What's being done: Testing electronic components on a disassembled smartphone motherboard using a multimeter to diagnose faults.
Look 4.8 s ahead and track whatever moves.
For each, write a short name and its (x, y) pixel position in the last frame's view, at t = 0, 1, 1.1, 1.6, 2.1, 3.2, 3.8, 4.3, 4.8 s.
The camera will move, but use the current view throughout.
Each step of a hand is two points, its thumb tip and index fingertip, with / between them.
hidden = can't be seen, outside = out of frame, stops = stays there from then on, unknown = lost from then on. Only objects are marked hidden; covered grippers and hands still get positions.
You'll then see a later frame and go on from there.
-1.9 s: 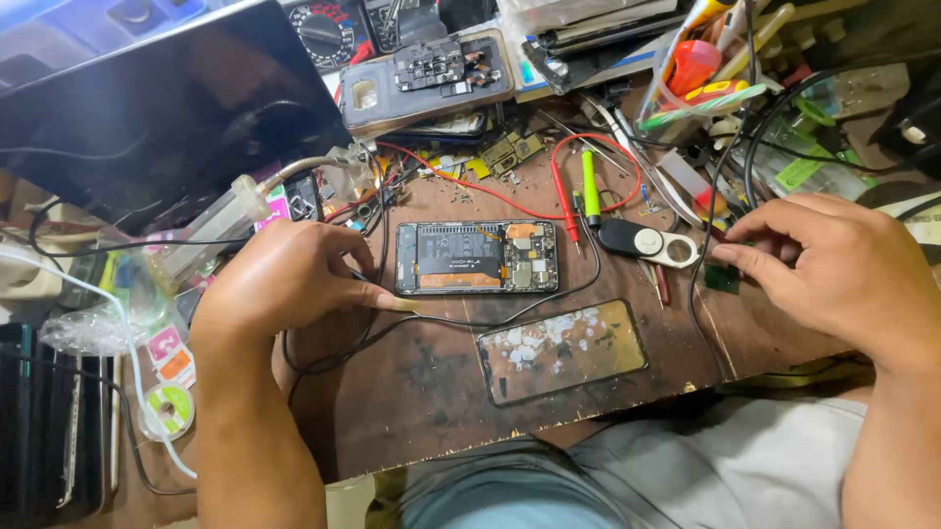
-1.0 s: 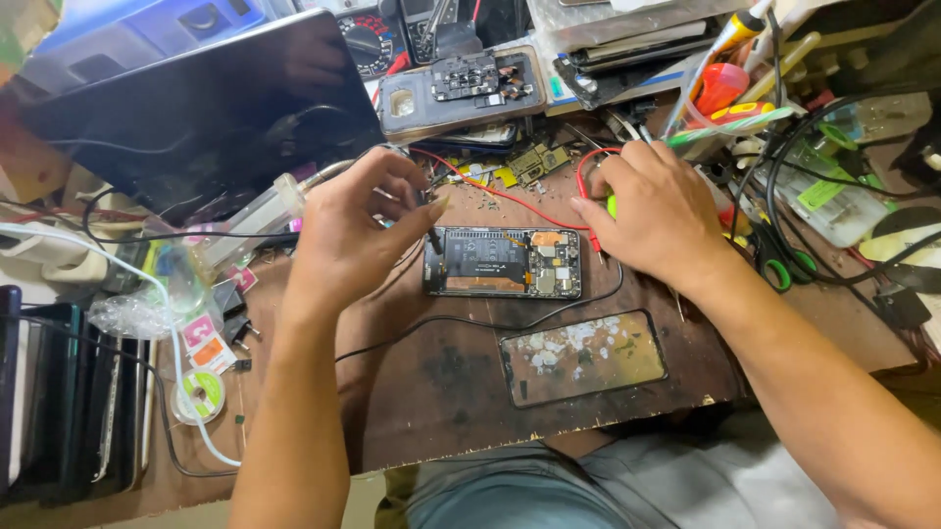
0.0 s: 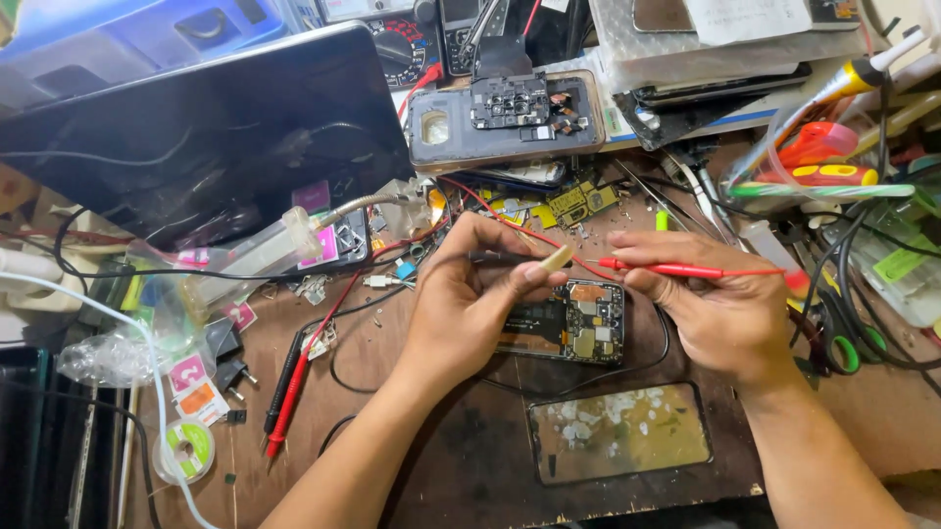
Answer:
black multimeter probe: (507, 260) (502, 258) (511, 262) (541, 287) (543, 286) (544, 294) (542, 289) (535, 279) (536, 277)
red multimeter probe: (676, 270) (612, 269) (614, 263) (623, 262) (639, 256) (671, 295) (654, 304) (653, 292) (657, 289)
left hand: (540, 264)/(512, 257) (540, 255)/(527, 229) (548, 263)/(544, 245) (571, 284)/(558, 281) (571, 282)/(565, 276) (577, 294)/(572, 277) (576, 287)/(570, 273) (567, 273)/(559, 270) (568, 273)/(559, 267)
right hand: (625, 275)/(624, 257) (574, 276)/(576, 270) (573, 268)/(576, 262) (584, 266)/(582, 247) (600, 255)/(596, 226) (641, 271)/(615, 267) (619, 288)/(604, 278) (621, 280)/(603, 270) (622, 280)/(599, 272)

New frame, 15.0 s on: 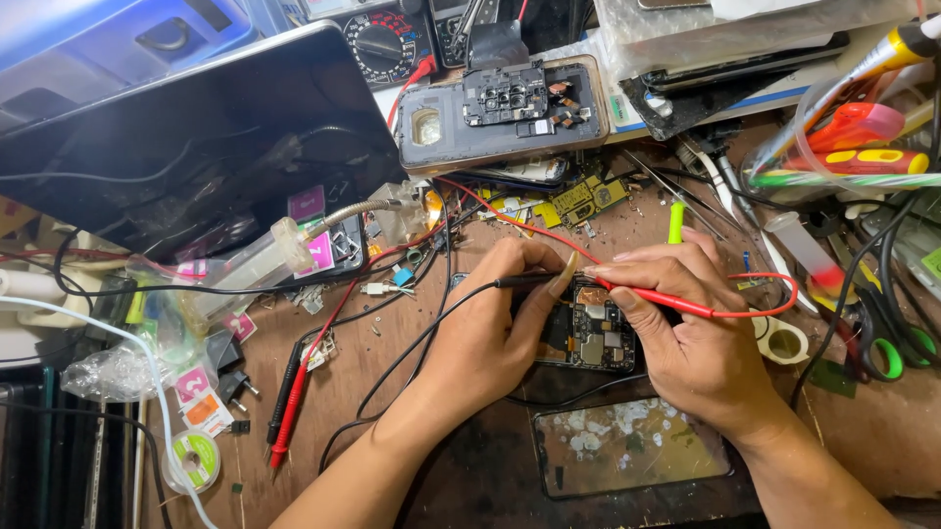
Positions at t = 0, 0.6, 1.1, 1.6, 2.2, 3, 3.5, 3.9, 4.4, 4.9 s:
right hand: (615, 290)/(599, 278) (617, 289)/(601, 277) (615, 289)/(602, 278) (616, 288)/(600, 276) (617, 286)/(600, 278) (616, 288)/(603, 277) (616, 287)/(602, 279) (614, 290)/(598, 281) (619, 285)/(603, 278) (624, 297)/(619, 265)

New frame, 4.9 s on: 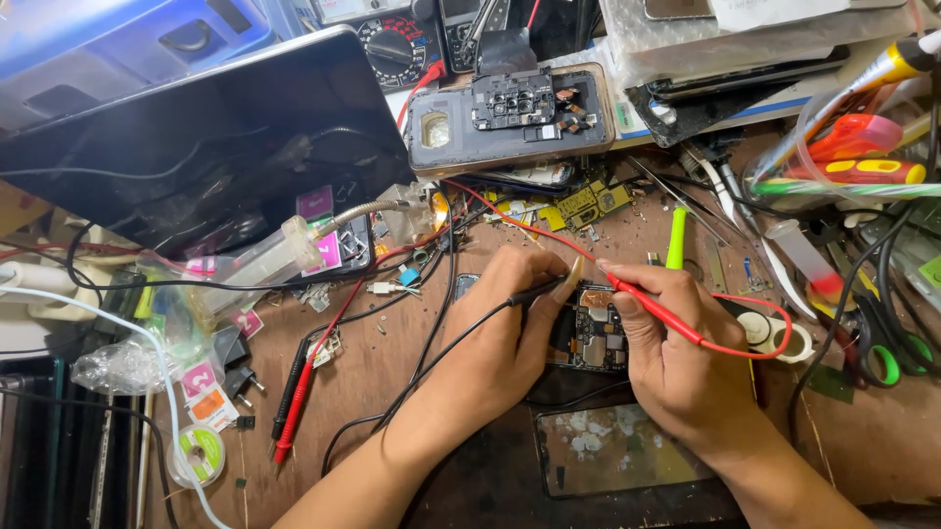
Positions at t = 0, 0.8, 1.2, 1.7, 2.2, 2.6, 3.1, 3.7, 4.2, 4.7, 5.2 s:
black multimeter probe: (538, 291) (582, 354) (529, 305) (544, 302) (539, 288) stops
red multimeter probe: (656, 310) (657, 296) (666, 291) (671, 291) (668, 292) stops
left hand: (563, 283)/(562, 279) (608, 340)/(602, 320) (561, 295)/(553, 290) (571, 295)/(560, 292) (564, 285)/(557, 283) stops
right hand: (628, 299)/(623, 268) (625, 286)/(606, 278) (633, 279)/(618, 270) (638, 279)/(612, 277) (632, 281)/(615, 271) stops

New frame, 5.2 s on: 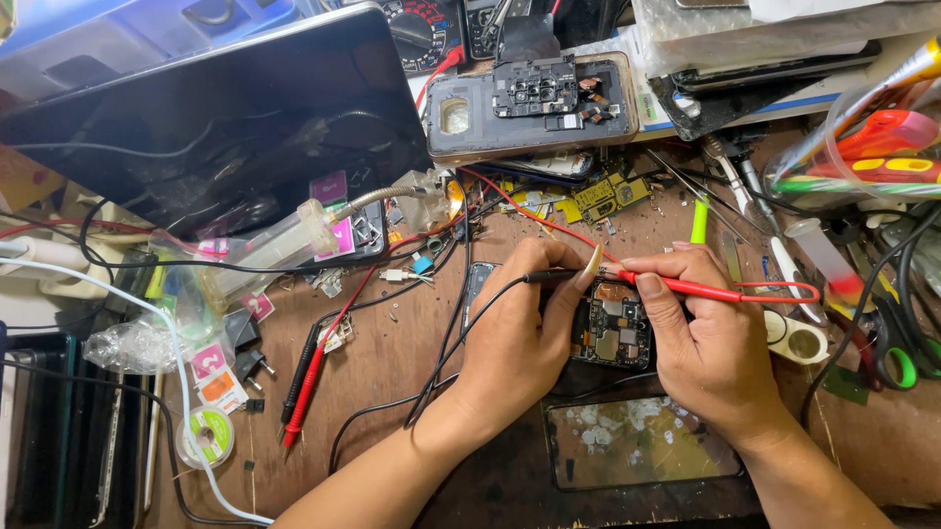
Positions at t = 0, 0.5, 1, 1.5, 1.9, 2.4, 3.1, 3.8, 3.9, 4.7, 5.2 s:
black multimeter probe: (557, 275) (555, 274) (556, 273) (555, 272) (555, 273) (554, 272) (555, 272) (527, 265) (500, 253) (493, 239) (549, 272)
red multimeter probe: (681, 287) (681, 285) (682, 285) (681, 287) (682, 286) (682, 285) (680, 287) (694, 282) (699, 281) (734, 269) (688, 307)
left hand: (585, 271)/(576, 274) (583, 272)/(574, 273) (582, 270)/(573, 271) (583, 269)/(575, 270) (583, 268)/(577, 270) (582, 269)/(576, 270) (583, 268)/(576, 273) (566, 260)/(559, 258) (545, 247)/(531, 247) (528, 234)/(536, 246) (581, 285)/(588, 274)
right hand: (646, 276)/(627, 268) (646, 278)/(626, 269) (647, 276)/(627, 268) (648, 276)/(628, 268) (646, 277)/(628, 269) (646, 275)/(626, 268) (645, 276)/(625, 268) (659, 268)/(639, 255) (661, 267)/(652, 249) (690, 255)/(675, 260) (636, 291)/(631, 275)

